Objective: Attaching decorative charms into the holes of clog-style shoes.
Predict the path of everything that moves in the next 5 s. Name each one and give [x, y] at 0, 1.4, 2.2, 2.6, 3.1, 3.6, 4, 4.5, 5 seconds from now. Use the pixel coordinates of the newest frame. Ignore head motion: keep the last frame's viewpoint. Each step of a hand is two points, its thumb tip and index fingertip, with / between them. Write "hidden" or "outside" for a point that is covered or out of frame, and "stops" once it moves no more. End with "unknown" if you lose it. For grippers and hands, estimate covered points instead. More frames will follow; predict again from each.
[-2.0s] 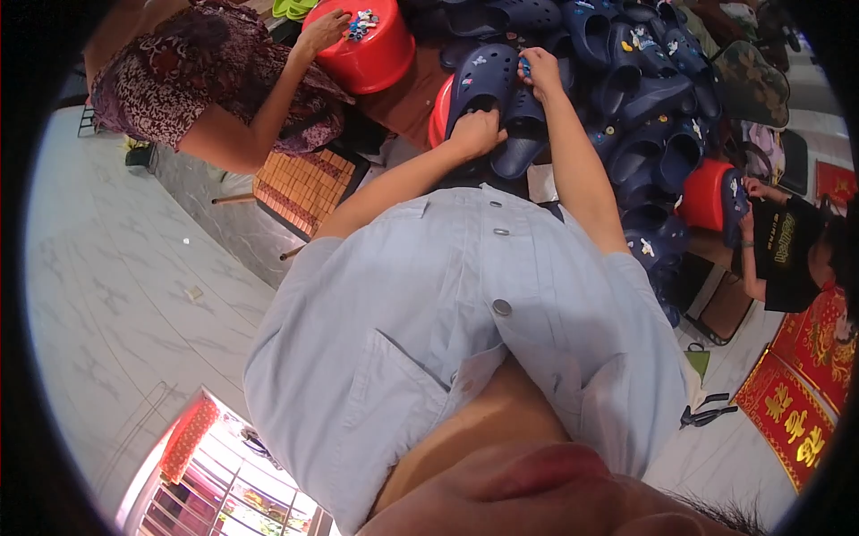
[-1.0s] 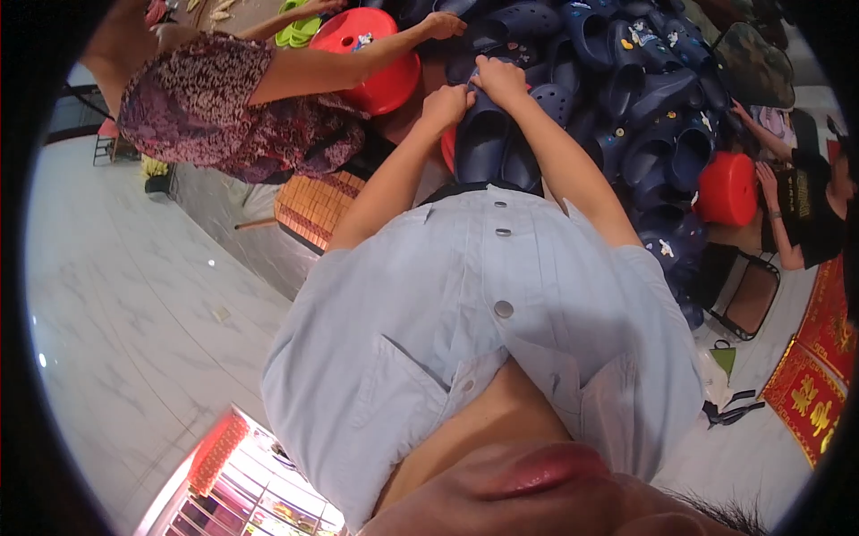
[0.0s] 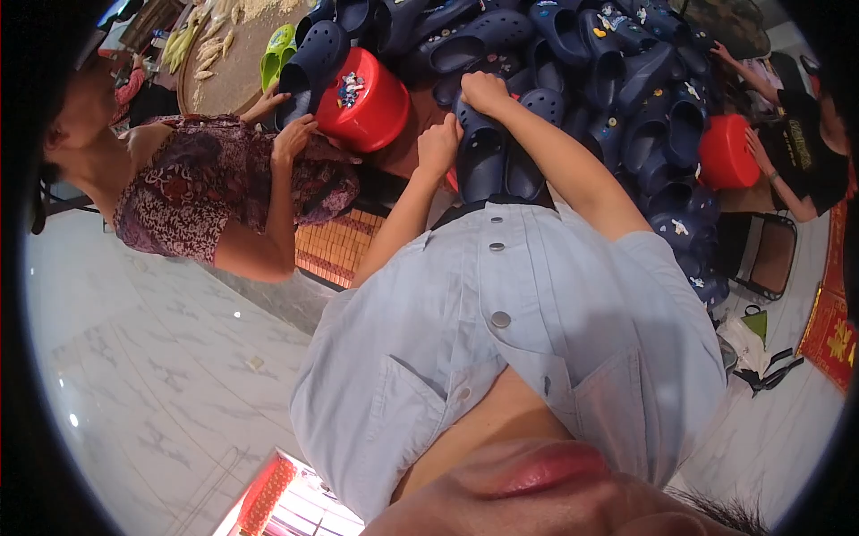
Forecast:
navy blue clog: [482, 147] [481, 123] [481, 123] [479, 127] stops
white cartoon character charm: hidden [496, 185] hidden hidden hidden [475, 174] [484, 168] [495, 160] [508, 151]
left hand: [459, 124]/[451, 126] [510, 160]/[518, 171] [509, 173]/[507, 163] [484, 169]/[487, 155] [485, 176]/[491, 157] [451, 176]/[454, 161] [477, 179]/[479, 166] [473, 172]/[472, 161] [505, 155]/[505, 147]
right hand: [466, 96]/[472, 87] [542, 162]/[532, 162] [522, 169]/[521, 153] [508, 204]/[507, 184] [546, 172]/[538, 166] [565, 161]/[560, 155] [550, 161]/[546, 156] [551, 164]/[547, 158] [523, 163]/[523, 144]

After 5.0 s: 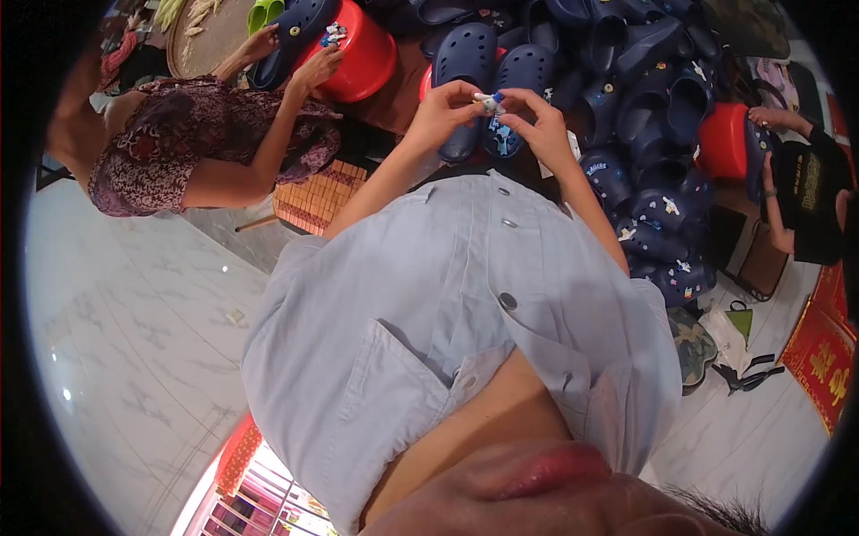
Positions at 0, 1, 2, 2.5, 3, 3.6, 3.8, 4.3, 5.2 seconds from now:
navy blue clog: [463, 78] [468, 92] [468, 92] [466, 89] [465, 94] [465, 95] [464, 95] [462, 97] [454, 85]
white cartoon character charm: [489, 103] [475, 34] [468, 41] stops
left hand: [484, 107]/[486, 99] [455, 87]/[454, 57] [450, 89]/[453, 60] [448, 86]/[451, 59] [446, 89]/[449, 59] [446, 89]/[450, 59] [446, 89]/[449, 60] [445, 89]/[448, 60] [428, 91]/[435, 61]
right hand: [504, 117]/[505, 97] [476, 35]/[482, 27] [474, 39]/[478, 21] [468, 39]/[476, 22] [460, 37]/[457, 28] [462, 38]/[464, 24] [463, 38]/[465, 25] [462, 38]/[462, 28] [663, 79]/[681, 73]

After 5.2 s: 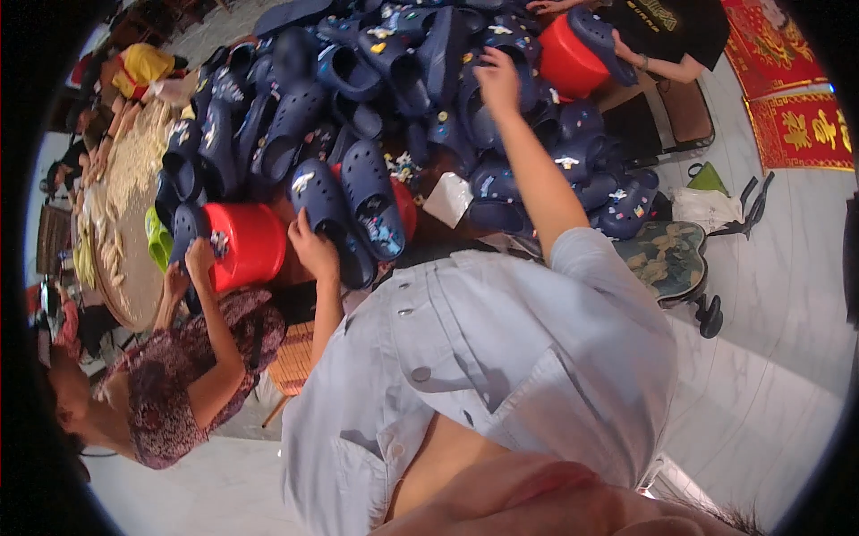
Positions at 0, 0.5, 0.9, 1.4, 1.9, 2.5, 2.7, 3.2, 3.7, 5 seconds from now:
navy blue clog: [329, 218] [319, 230] [316, 231] [318, 226] [326, 221] [326, 222] [322, 224] [319, 232] [318, 230] [336, 218]
left hand: [316, 236]/[302, 210] [303, 250]/[292, 223] [303, 252]/[290, 227] [305, 243]/[292, 221] [311, 234]/[297, 215] [312, 234]/[296, 216] [307, 241]/[294, 218] [306, 254]/[293, 228] [304, 249]/[292, 225] [322, 227]/[306, 208]
right hand: [475, 72]/[486, 51] [617, 86]/[631, 76] [618, 86]/[630, 76] [593, 73]/[601, 64] [522, 132]/[529, 114] [580, 104]/[589, 93] [617, 89]/[630, 80] [624, 70]/[622, 61] [626, 78]/[618, 74] [392, 224]/[383, 215]

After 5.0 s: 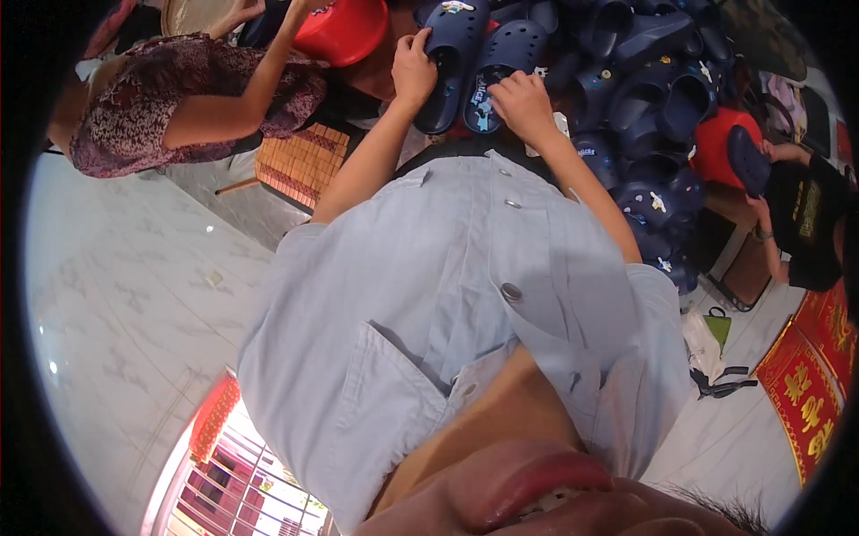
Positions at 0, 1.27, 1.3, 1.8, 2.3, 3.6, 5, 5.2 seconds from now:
blue lettered word charm: [485, 103] [541, 30] [538, 28] [523, 29] [523, 27] [509, 68] [513, 31] [521, 30]
left hand: [427, 58]/[428, 31] [449, 66]/[446, 30] [453, 68]/[450, 32] [486, 74]/[489, 57] [482, 74]/[483, 58] stops
right hand: [493, 106]/[493, 92] [553, 43]/[555, 34] [550, 40]/[552, 30] [539, 41]/[539, 33] [528, 39]/[529, 28] [524, 82]/[528, 69] [528, 36]/[530, 22] [528, 38]/[531, 22]

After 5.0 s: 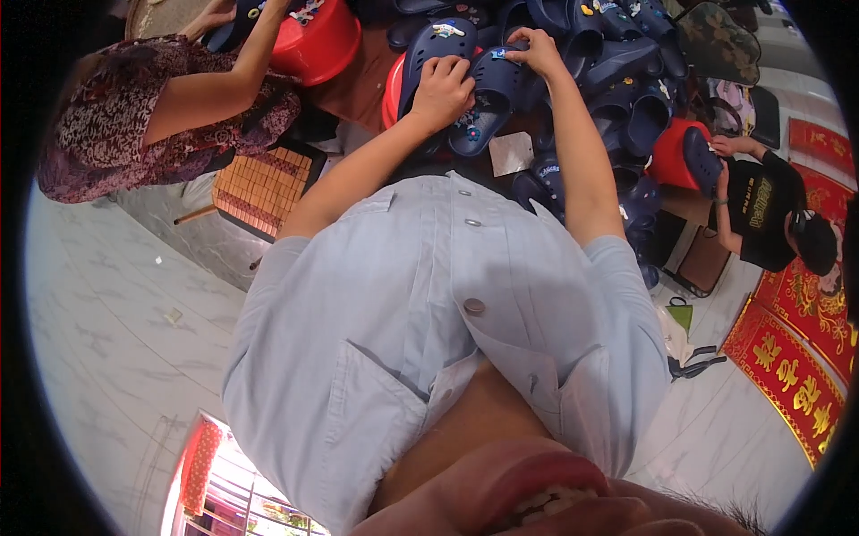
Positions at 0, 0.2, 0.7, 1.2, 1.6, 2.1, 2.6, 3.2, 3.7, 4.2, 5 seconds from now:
left hand: [470, 95]/[469, 84] [475, 97]/[474, 84] [467, 94]/[471, 80] [468, 94]/[470, 79] [467, 95]/[474, 76] [473, 97]/[476, 78] [471, 96]/[471, 80] [408, 127]/[413, 112] [419, 170]/[423, 157] [417, 136]/[425, 121] [419, 99]/[413, 56]
right hand: [509, 58]/[511, 45] [508, 60]/[511, 45] [490, 60]/[500, 44] [503, 50]/[501, 41] [497, 53]/[498, 45] [501, 54]/[501, 45] [552, 79]/[541, 73] [509, 122]/[508, 112] [457, 133]/[460, 124] [471, 135]/[471, 127] [485, 47]/[484, 42]

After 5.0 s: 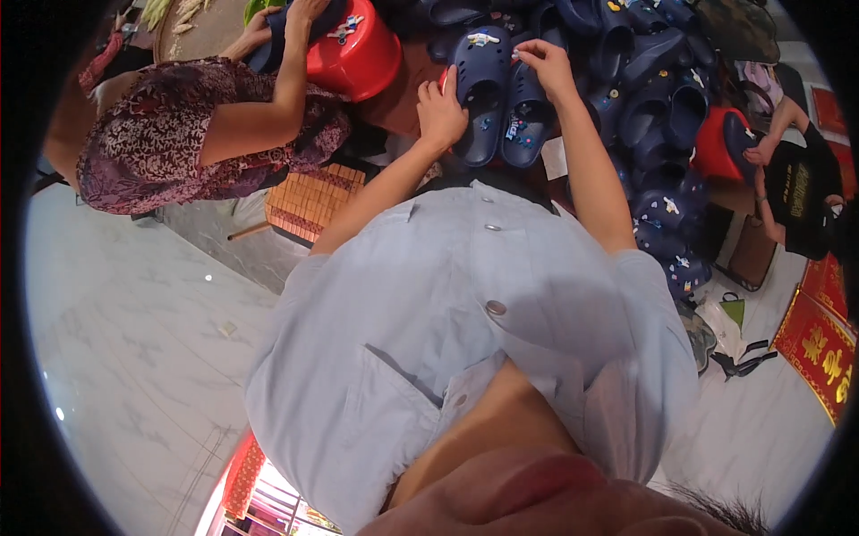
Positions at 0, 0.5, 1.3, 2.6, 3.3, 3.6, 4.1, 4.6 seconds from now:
small pale blue charm: [515, 56] [504, 50] stops
small dark round charm: hidden hidden hidden hidden [467, 98] [442, 61] [455, 60] [452, 64]
right hand: [520, 54]/[517, 49] [503, 49]/[506, 48] [501, 58]/[518, 49] [540, 128]/[542, 125] [499, 106]/[499, 85] [490, 99]/[496, 72] stops

